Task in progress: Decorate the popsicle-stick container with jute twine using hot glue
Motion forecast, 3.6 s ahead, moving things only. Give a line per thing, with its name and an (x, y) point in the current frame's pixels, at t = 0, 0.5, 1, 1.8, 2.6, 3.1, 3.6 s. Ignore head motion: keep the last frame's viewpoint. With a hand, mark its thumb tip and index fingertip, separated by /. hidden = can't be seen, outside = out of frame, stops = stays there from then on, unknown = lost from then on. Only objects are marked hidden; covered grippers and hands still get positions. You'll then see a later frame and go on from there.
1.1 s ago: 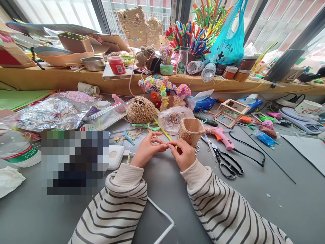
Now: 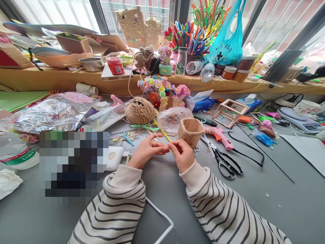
left hand: (169, 148)/(163, 136) (169, 146)/(163, 137) (169, 149)/(164, 138) (168, 147)/(164, 137) (168, 149)/(164, 140) (168, 148)/(163, 143) (169, 149)/(165, 145)

